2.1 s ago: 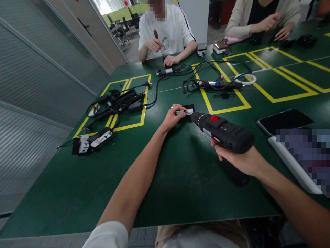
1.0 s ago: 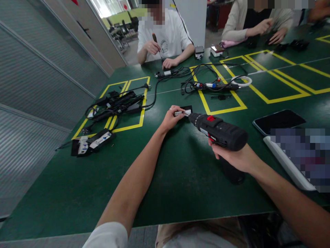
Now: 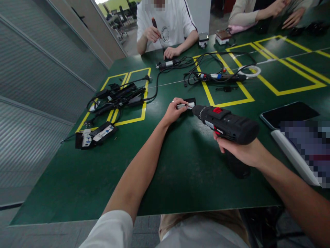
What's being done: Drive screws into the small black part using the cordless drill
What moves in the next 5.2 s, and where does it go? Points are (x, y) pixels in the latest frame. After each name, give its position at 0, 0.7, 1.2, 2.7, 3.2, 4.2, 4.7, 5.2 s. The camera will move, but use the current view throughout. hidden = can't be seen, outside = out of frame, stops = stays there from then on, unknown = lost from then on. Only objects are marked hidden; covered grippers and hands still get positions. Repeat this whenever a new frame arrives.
black and red cordless drill: (230, 128) (231, 129) (232, 131) (228, 133) (229, 132) (227, 132) stops

